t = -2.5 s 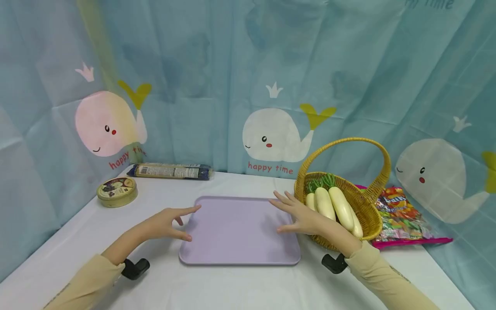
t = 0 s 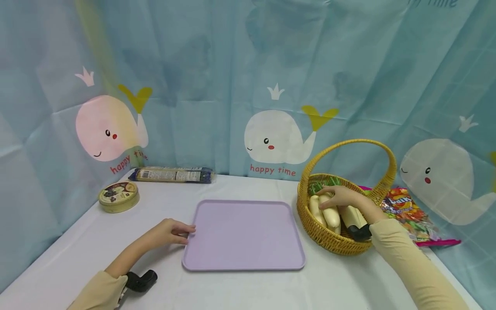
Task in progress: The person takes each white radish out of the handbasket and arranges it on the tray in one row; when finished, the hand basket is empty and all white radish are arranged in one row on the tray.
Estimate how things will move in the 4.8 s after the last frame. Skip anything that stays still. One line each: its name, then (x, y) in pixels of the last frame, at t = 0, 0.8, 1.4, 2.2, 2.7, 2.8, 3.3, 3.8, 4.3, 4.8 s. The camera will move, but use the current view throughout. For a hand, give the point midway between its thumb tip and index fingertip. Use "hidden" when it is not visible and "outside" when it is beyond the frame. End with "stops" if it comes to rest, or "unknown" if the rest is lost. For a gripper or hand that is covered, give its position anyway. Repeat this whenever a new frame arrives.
white radish with green top: (329, 212) (333, 208) (341, 211) (350, 244) (297, 226) (285, 221) (243, 212) (223, 216) (215, 228) (209, 234)
right hand: (314, 201) (320, 195) (329, 196) (339, 230) (285, 213) (273, 208) (232, 200) (211, 205) (200, 216) (193, 224)

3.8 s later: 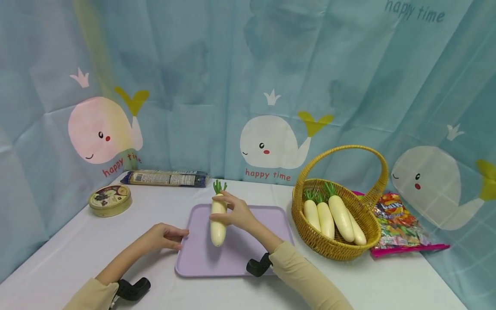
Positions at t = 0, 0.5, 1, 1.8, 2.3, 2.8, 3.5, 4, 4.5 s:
white radish with green top: (219, 220) (210, 232) (203, 238) (198, 243) (193, 242) stops
right hand: (206, 209) (195, 220) (187, 228) (181, 233) (186, 231) (238, 209) (323, 190) (330, 201) (327, 204)

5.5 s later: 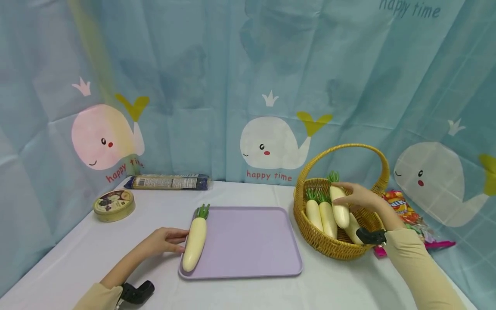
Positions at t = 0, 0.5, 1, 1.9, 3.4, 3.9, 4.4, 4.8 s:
white radish with green top: (339, 207) (353, 213) (363, 242) (260, 242) (220, 244) stops
right hand: (331, 194) (345, 196) (352, 225) (248, 228) (207, 230) (213, 228) (268, 210) (309, 193)

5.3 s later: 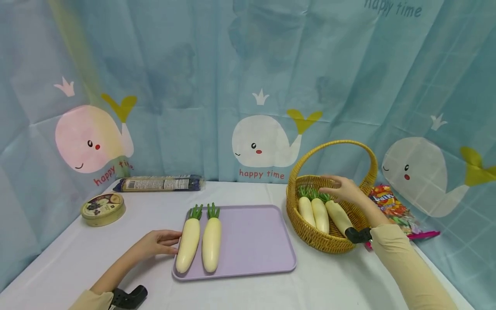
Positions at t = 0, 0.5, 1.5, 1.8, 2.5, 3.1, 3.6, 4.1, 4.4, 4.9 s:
white radish with green top: (339, 218) (339, 218) (338, 217) (337, 215) (329, 196) (322, 202) (310, 224) (310, 238) (305, 242) (285, 236)
right hand: (318, 184) (323, 188) (326, 211) (325, 206) (321, 183) (316, 186) (302, 207) (300, 218) (294, 223) (274, 218)

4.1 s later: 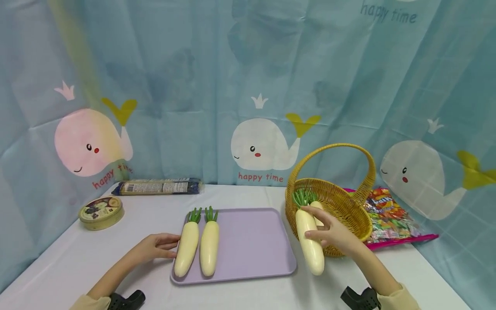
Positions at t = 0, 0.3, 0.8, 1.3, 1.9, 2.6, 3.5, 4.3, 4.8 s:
white radish with green top: (309, 241) (303, 245) (284, 239) (263, 235) (239, 240) (232, 245) stops
right hand: (300, 221) (293, 226) (273, 221) (252, 219) (227, 226) (219, 232) (229, 221) (307, 191) (314, 182)

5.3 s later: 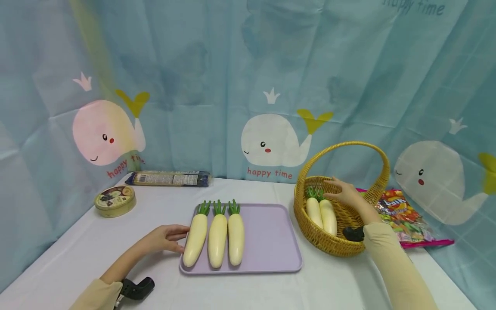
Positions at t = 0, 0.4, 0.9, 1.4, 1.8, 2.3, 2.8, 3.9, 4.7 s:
white radish with green top: (328, 217) (328, 217) (329, 219) (334, 210) (337, 202) (340, 215) (338, 236) (268, 232) (259, 239)
right hand: (321, 189) (317, 203) (317, 210) (326, 199) (330, 190) (331, 201) (329, 219) (255, 218) (245, 227)

